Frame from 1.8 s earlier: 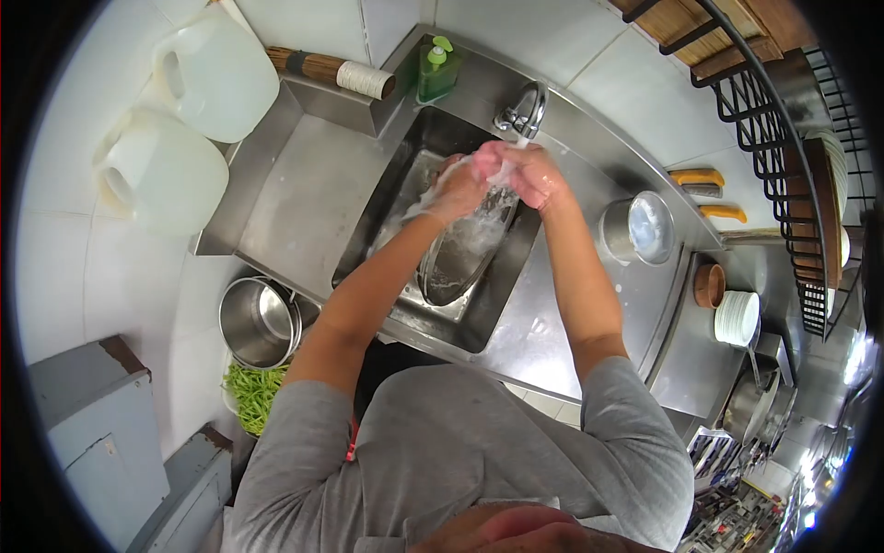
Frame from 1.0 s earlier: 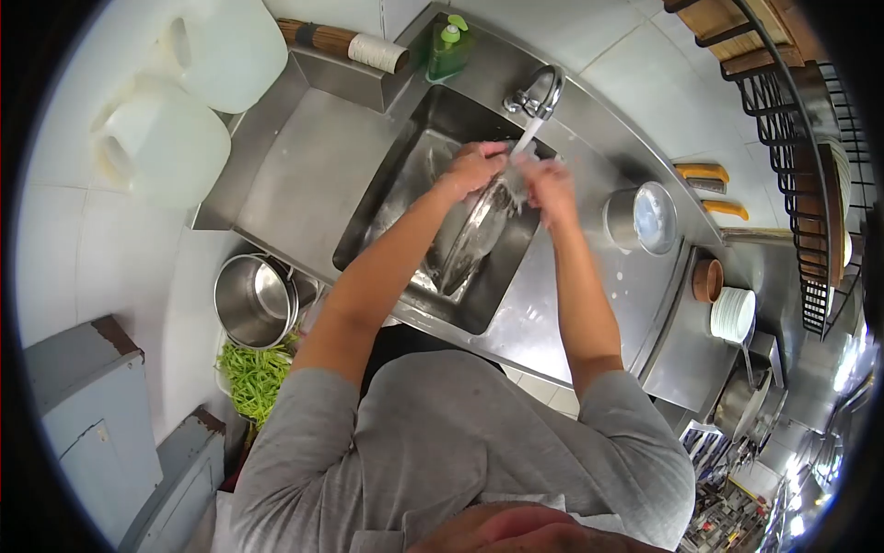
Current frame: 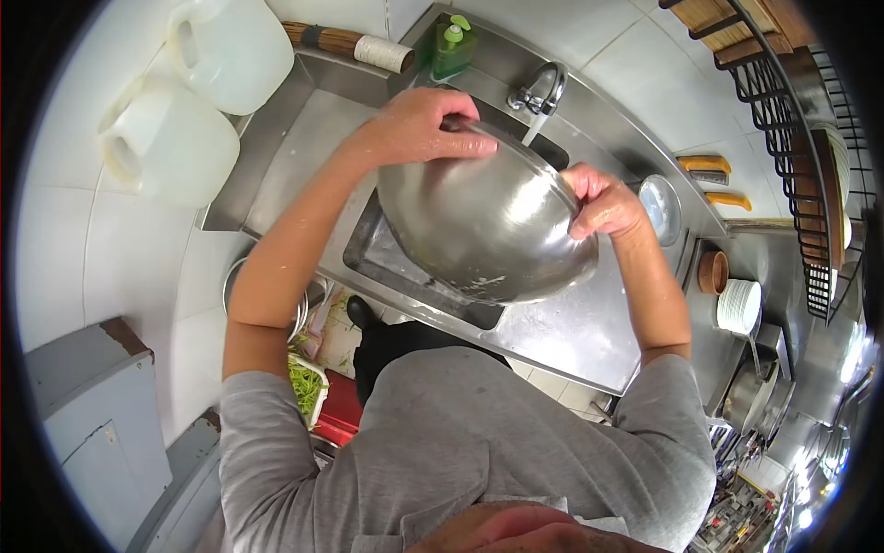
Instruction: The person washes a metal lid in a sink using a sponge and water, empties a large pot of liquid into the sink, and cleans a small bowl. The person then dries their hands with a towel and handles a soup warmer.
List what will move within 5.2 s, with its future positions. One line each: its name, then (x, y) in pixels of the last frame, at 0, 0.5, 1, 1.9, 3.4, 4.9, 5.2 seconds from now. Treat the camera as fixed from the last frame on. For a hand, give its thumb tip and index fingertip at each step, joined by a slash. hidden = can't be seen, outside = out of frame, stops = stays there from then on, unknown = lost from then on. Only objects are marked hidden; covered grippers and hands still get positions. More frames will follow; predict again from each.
large domed metal lid: (483, 214) (459, 201) (466, 207) (432, 177) (464, 202) (500, 187) (535, 201)
left hand: (486, 144)/(465, 130) (466, 171)/(476, 160) (480, 156)/(485, 147) (414, 125)/(408, 117) (491, 137)/(472, 131) (550, 283)/(538, 268) (479, 233)/(483, 196)
right hand: (577, 236)/(552, 216) (515, 146)/(516, 138) (517, 119)/(497, 121) (503, 162)/(499, 169) (535, 125)/(510, 118) (583, 237)/(584, 224) (605, 265)/(608, 238)

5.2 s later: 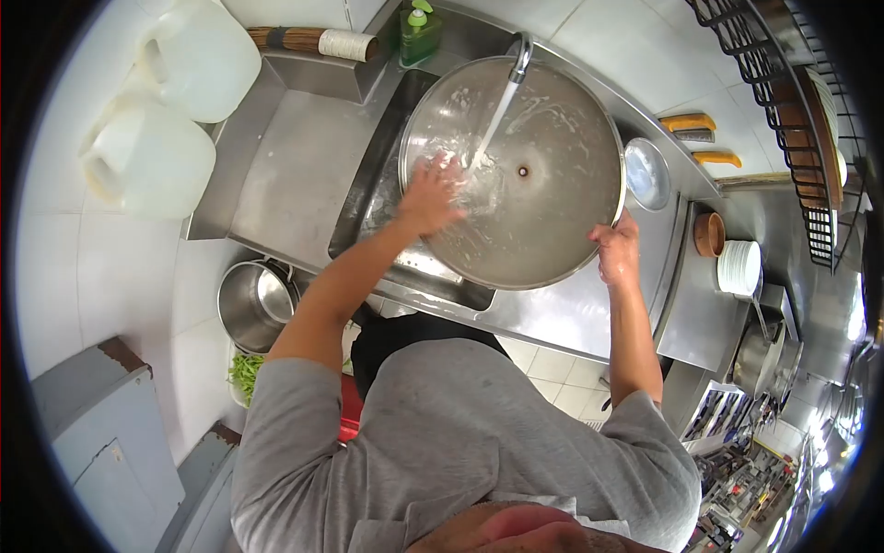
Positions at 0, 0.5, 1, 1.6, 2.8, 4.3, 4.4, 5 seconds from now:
large domed metal lid: (514, 171) (469, 221) (474, 187) (390, 204) (411, 169) (443, 182) (447, 178) (447, 187)
left hand: (463, 213)/(463, 174) (369, 170)/(383, 156) (364, 178)/(372, 160) (326, 122)/(343, 105) (466, 79)/(514, 92) (416, 157)/(413, 123) (425, 150)/(422, 115) (444, 147)/(431, 117)
right hand: (593, 230)/(594, 202) (578, 258)/(574, 256) (574, 233)/(569, 216) (477, 107)/(464, 108) (476, 47)/(457, 50) (480, 112)/(464, 117) stops

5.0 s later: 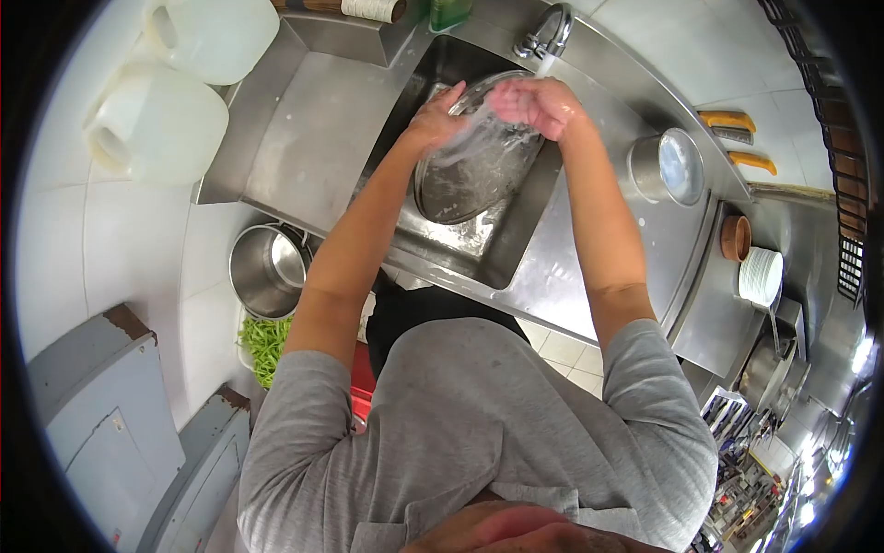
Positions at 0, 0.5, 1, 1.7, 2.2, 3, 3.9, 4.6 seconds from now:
large domed metal lid: (474, 159) (489, 179) (472, 175) (457, 192) (457, 198) (469, 161) (466, 144) (437, 131)
left hand: (473, 117)/(461, 84) (525, 130)/(512, 97) (498, 104)/(491, 88) (462, 148)/(466, 82) (449, 158)/(458, 141) (455, 121)/(462, 104) (484, 89)/(474, 76) (409, 72)/(402, 85)
right hand: (513, 82)/(497, 87) (544, 76)/(536, 82) (471, 152)/(478, 129) (584, 215)/(546, 195) (430, 140)/(416, 103) (507, 65)/(495, 70) (543, 42)/(513, 36) (507, 86)/(499, 92)

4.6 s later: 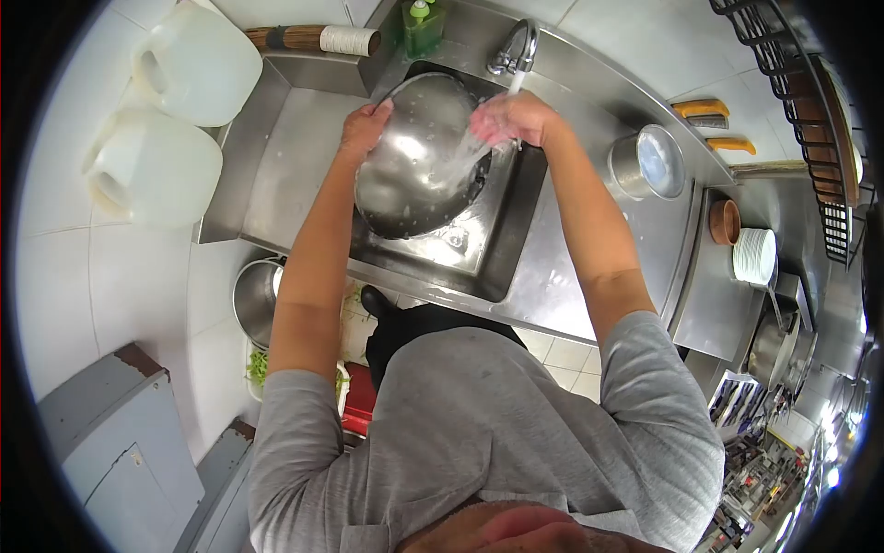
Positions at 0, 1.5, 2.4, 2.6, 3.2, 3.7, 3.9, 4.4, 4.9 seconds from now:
large domed metal lid: (421, 156) (513, 173) (418, 172) (452, 176) (473, 184) (446, 174) (460, 197) (431, 299) (370, 311)
left hand: (389, 102)/(384, 115) (439, 141)/(451, 103) (374, 100)/(377, 87) (424, 114)/(424, 106) (467, 123)/(468, 113) (354, 133)/(357, 107) (356, 172)/(362, 140) (331, 273)/(345, 257) (259, 265)/(296, 261)
right hand: (482, 107)/(476, 113) (607, 223)/(607, 196) (485, 80)/(471, 87) (494, 86)/(481, 89) (502, 78)/(485, 80) (503, 286)/(509, 255) (539, 292)/(553, 273) (534, 352)/(580, 298) (448, 376)/(496, 318)

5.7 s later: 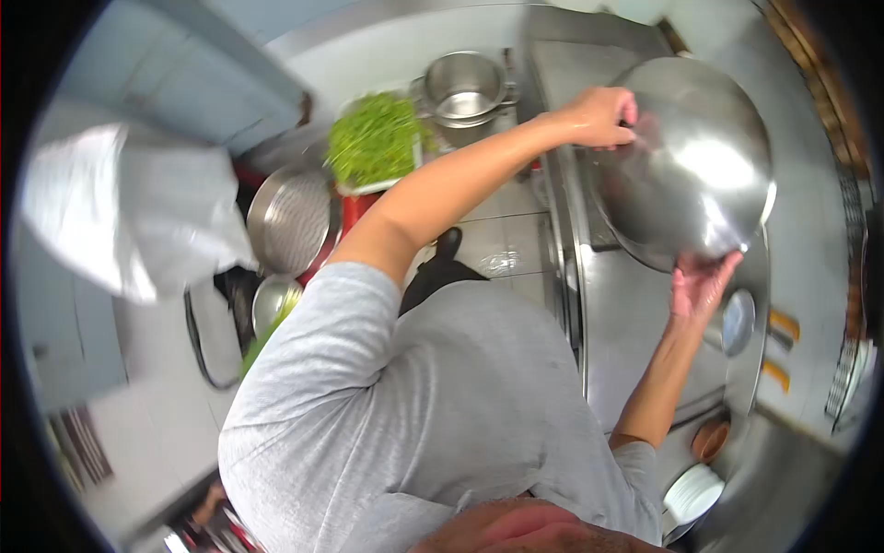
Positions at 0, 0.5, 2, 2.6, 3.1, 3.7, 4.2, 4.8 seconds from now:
large domed metal lid: (682, 163) (378, 219) (258, 216) (265, 214) (266, 213) (281, 218) (281, 218) hidden
left hand: (631, 139)/(626, 122) (387, 116)/(373, 112) (255, 213)/(253, 214) (255, 213)/(252, 213) (255, 215)/(253, 214) (309, 128)/(314, 116) outside (665, 156)/(655, 168)
right hand: (738, 257)/(719, 232) (567, 177)/(525, 189) (517, 244)/(523, 252) (507, 243)/(514, 253) (498, 239)/(505, 247) (239, 137)/(255, 119) (240, 85)/(256, 68) (640, 379)/(657, 405)

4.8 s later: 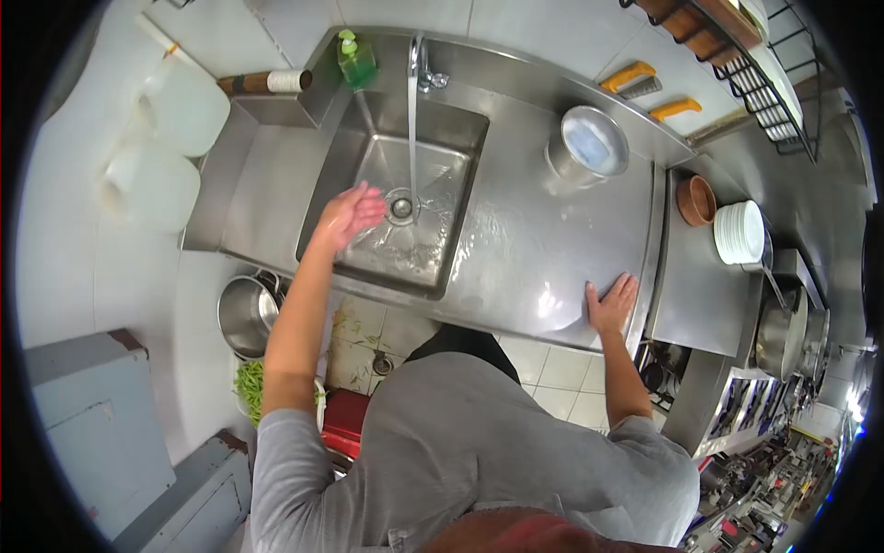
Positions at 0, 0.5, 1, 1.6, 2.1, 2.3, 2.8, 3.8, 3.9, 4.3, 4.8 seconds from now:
long-handled metal ladle: (772, 285) (772, 285) (772, 285) (772, 285) (772, 285) (772, 285) (772, 285) (786, 294) (787, 295) (793, 299) (794, 300)
left hand: (365, 183)/(378, 193) (399, 121)/(418, 136) (405, 141)/(452, 153) (355, 171)/(363, 181) (332, 197)/(344, 205) (372, 197)/(375, 208) (588, 359)/(579, 354) (795, 328)/(804, 315) (790, 325)/(795, 312) (798, 316)/(793, 305) (808, 309)/(802, 306)
right hand: (593, 285)/(629, 275) (415, 137)/(403, 137) (385, 128)/(393, 127) (437, 75)/(435, 79) (423, 88)/(412, 107) (421, 162)/(430, 170) (564, 429)/(564, 425) (658, 481)/(655, 480) (673, 479)/(670, 478) (737, 447)/(732, 447) (809, 382)/(806, 381)

